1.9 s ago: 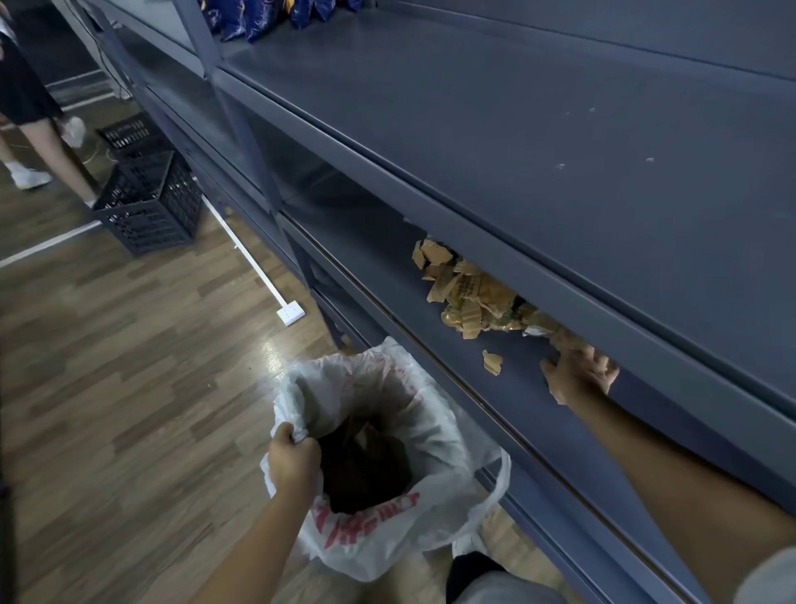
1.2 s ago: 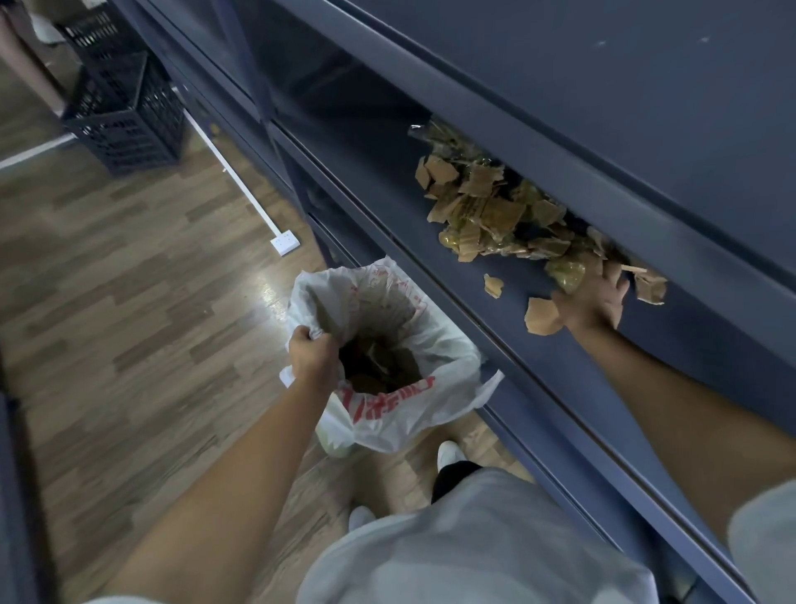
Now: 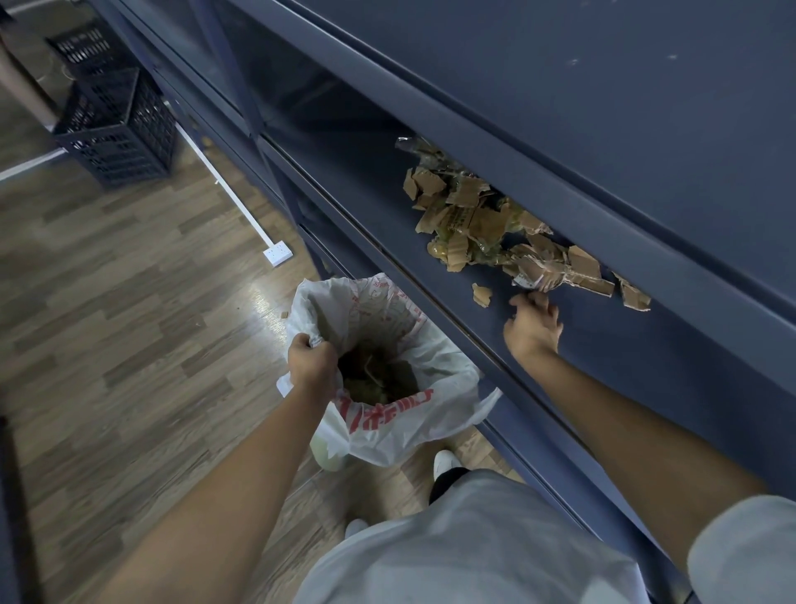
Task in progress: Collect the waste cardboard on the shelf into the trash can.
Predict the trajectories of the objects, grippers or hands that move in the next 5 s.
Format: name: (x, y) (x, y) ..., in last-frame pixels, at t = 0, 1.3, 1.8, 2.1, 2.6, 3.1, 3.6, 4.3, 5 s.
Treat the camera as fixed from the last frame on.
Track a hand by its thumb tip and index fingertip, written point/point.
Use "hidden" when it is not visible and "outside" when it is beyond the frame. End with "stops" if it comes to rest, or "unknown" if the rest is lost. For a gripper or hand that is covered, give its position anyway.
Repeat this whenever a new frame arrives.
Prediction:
trash can lined with white plastic bag: (386, 371) (378, 369) (380, 368) (377, 367) (380, 365) (381, 364) (377, 358) (375, 357) (367, 347)
pile of torn cardboard scraps: (491, 233) (448, 253) (450, 252) (467, 247) (466, 248) (453, 224) (437, 246) (420, 202) (420, 202)
left hand: (320, 358)/(321, 348) (319, 351)/(324, 340) (317, 345)/(322, 341) (321, 348)/(323, 336) (320, 348)/(324, 339) (317, 343)/(318, 334) (315, 340)/(319, 330) (316, 341)/(320, 330) (304, 335)/(303, 320)
right hand: (518, 319)/(518, 301) (437, 330)/(444, 298) (410, 296)/(422, 246) (379, 358)/(379, 344) (465, 298)/(482, 276) (422, 282)/(433, 243) (403, 312)/(405, 282) (397, 315)/(398, 289) (398, 289)/(397, 272)

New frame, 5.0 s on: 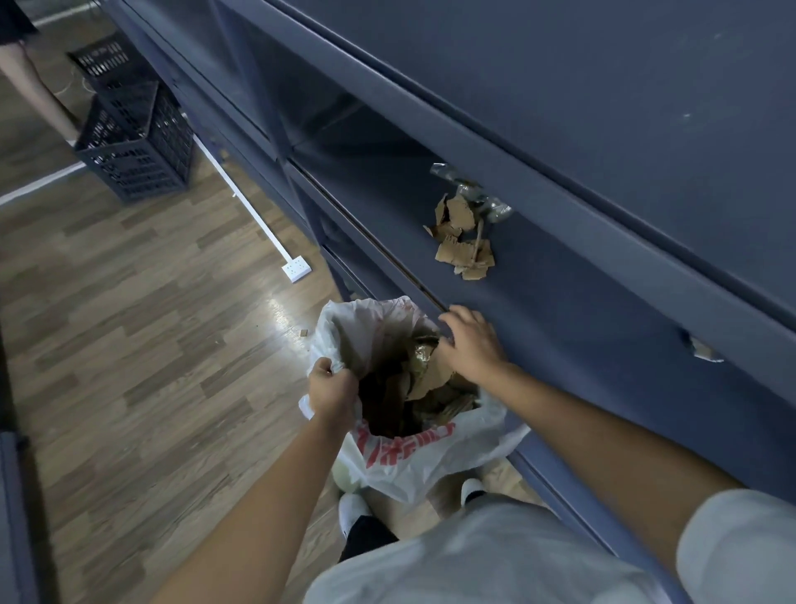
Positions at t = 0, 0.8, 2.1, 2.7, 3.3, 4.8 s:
trash can lined with white plastic bag: (410, 399) (381, 361) (384, 341) (388, 343) (382, 354) (433, 426)
pile of torn cardboard scraps: (463, 239) (456, 230) (448, 217) (429, 255) (392, 345) (429, 426)
crumpled clear plastic wrap: (473, 192) (473, 192) (483, 174) (465, 206) (402, 298) (457, 390)
left hand: (342, 384)/(342, 371) (309, 341)/(312, 334) (324, 325)/(324, 309) (333, 324)/(328, 307) (334, 329)/(339, 311) (360, 409)/(366, 400)
right hand: (442, 335)/(439, 314) (438, 269)/(450, 242) (460, 170)/(476, 147) (414, 249)/(430, 209) (372, 348)/(358, 313) (474, 331)/(479, 302)

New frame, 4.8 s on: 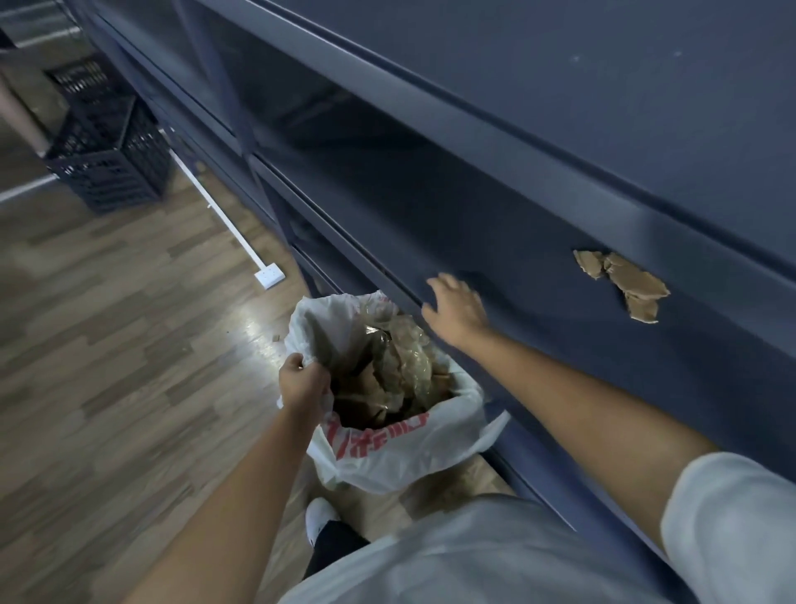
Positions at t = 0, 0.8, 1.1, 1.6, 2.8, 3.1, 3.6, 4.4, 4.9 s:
trash can lined with white plastic bag: (386, 392) (447, 432) (455, 436) (453, 440) (451, 430) (453, 429) (447, 452) (409, 437) (398, 454)
pile of torn cardboard scraps: (379, 389) (443, 428) (449, 436) (450, 438) (450, 422) (452, 420) (447, 436) (409, 431) (395, 446)
crumpled clear plastic wrap: (408, 355) (471, 392) (478, 405) (467, 403) (448, 382) (447, 380) (440, 393) (391, 386) (382, 406)
small bunch of flat cardboard pieces: (629, 281) (613, 274) (589, 288) (481, 374) (485, 383) (483, 383) (471, 405) (423, 400) (414, 431)
left hand: (312, 377)/(317, 366) (388, 417)/(393, 404) (396, 423)/(399, 413) (395, 426)/(399, 409) (394, 419)/(398, 401) (394, 414)/(398, 398) (389, 437)/(389, 421) (345, 427)/(348, 406) (318, 443)/(320, 426)
right hand: (425, 298)/(431, 273) (594, 291)/(610, 268) (563, 317)/(574, 289) (471, 417)/(466, 377) (590, 268)/(623, 247) (586, 271)/(622, 250) (488, 425)/(486, 390) (420, 405)/(429, 374) (450, 403)/(445, 388)

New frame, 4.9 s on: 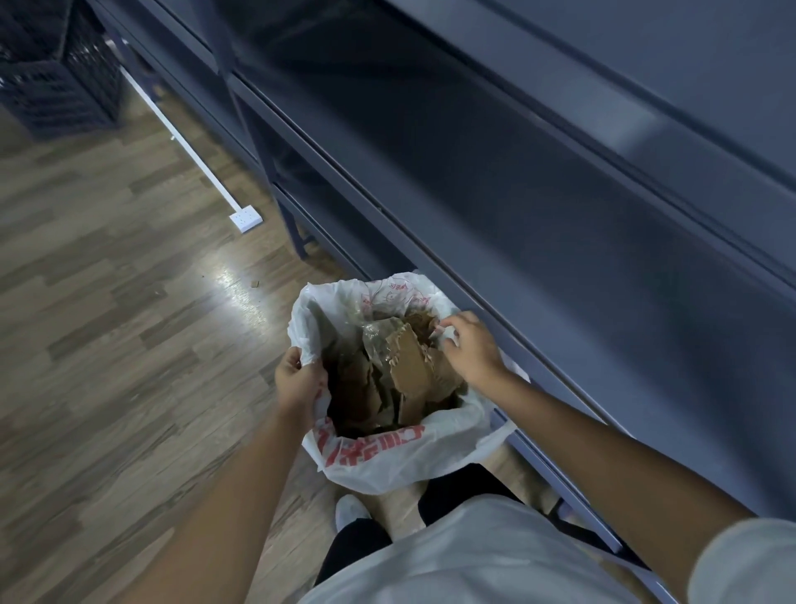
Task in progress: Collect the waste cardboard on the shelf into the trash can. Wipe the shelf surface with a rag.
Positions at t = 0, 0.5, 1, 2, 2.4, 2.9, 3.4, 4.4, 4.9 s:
trash can lined with white plastic bag: (396, 384) (310, 374) (240, 303) (334, 380) (334, 421) (334, 427) (333, 427) (315, 462) (315, 462)
pile of torn cardboard scraps: (393, 376) (317, 372) (225, 315) (327, 385) (331, 427) (333, 430) (329, 432) (280, 512) (280, 512)
crumpled clear plastic wrap: (382, 339) (275, 331) (183, 267) (307, 368) (312, 414) (319, 423) (327, 424) (307, 454) (307, 454)
small bunch of flat cardboard pieces: (410, 364) (322, 365) (237, 310) (336, 386) (338, 430) (341, 440) hidden hidden hidden
left hand: (319, 373)/(322, 356) (224, 401)/(226, 372) (134, 332)/(123, 320) (292, 429)/(288, 418) (302, 469)/(296, 461) (306, 474)/(300, 464) (302, 471)/(291, 473) (200, 342)/(175, 331) (245, 155)/(235, 136)
right hand: (446, 338)/(440, 325) (370, 324)/(382, 314) (306, 226)/(320, 236) (368, 338)/(375, 340) (364, 387)/(367, 389) (363, 401)/(367, 400) (360, 395)/(364, 381) (186, 318)/(184, 290) (244, 120)/(256, 81)

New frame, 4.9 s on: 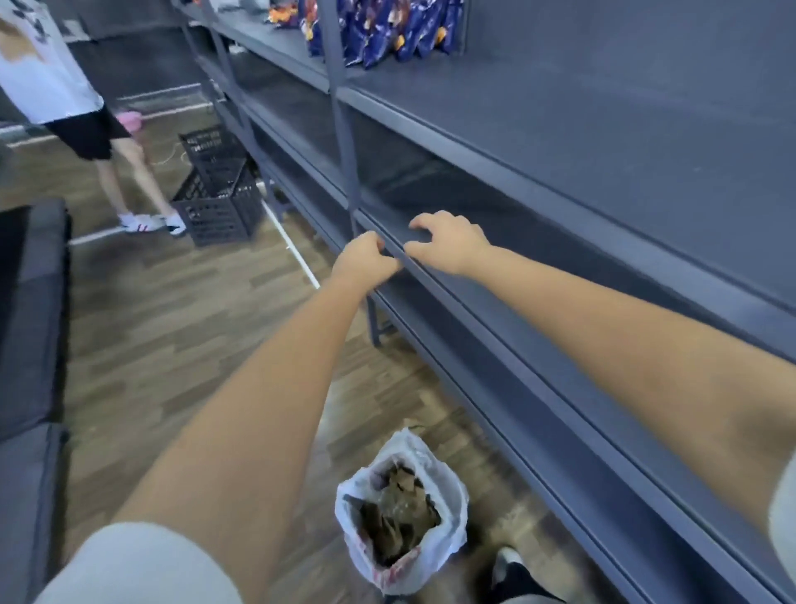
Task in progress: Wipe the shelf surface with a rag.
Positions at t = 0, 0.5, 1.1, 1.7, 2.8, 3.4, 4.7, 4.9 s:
left hand: (396, 262)/(389, 251) (597, 180)/(586, 162) outside outside outside outside outside outside
right hand: (405, 243)/(409, 223) (595, 159)/(602, 135) outside outside outside outside outside outside

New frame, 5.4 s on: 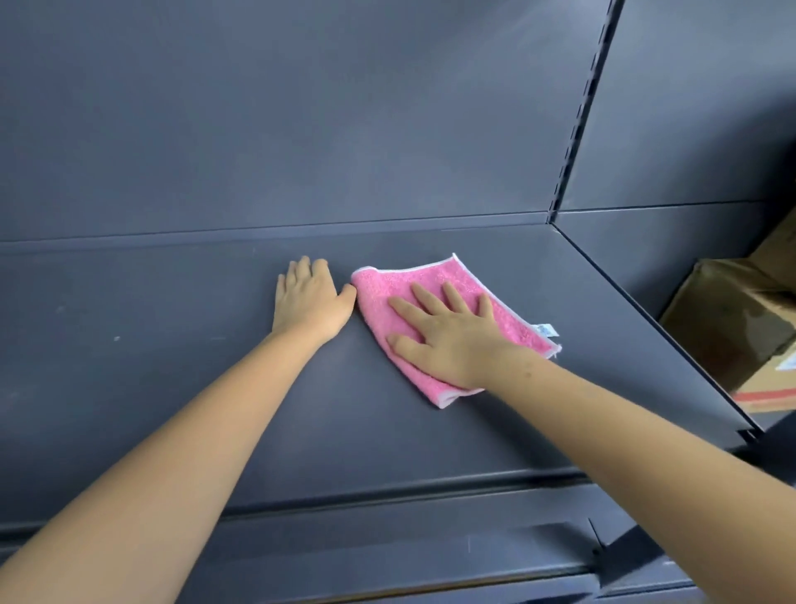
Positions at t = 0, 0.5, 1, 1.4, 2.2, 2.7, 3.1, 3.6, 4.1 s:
pink rag: (448, 326) (456, 294) (432, 302) (455, 311) (326, 329) (447, 369) (357, 343) (359, 381) (320, 264)
left hand: (342, 284)/(319, 266) (336, 284)/(316, 272) (337, 286)/(317, 273) (336, 287)/(318, 273) (236, 293)/(227, 281) (217, 293)/(211, 284) (143, 307)/(137, 298) (164, 287)/(157, 275) (172, 287)/(167, 279)
right hand: (390, 333)/(386, 290) (400, 294)/(405, 263) (375, 304)/(378, 269) (400, 313)/(399, 276) (264, 325)/(285, 286) (382, 358)/(402, 313) (287, 338)/(317, 298) (298, 376)/(319, 322) (267, 261)/(296, 240)

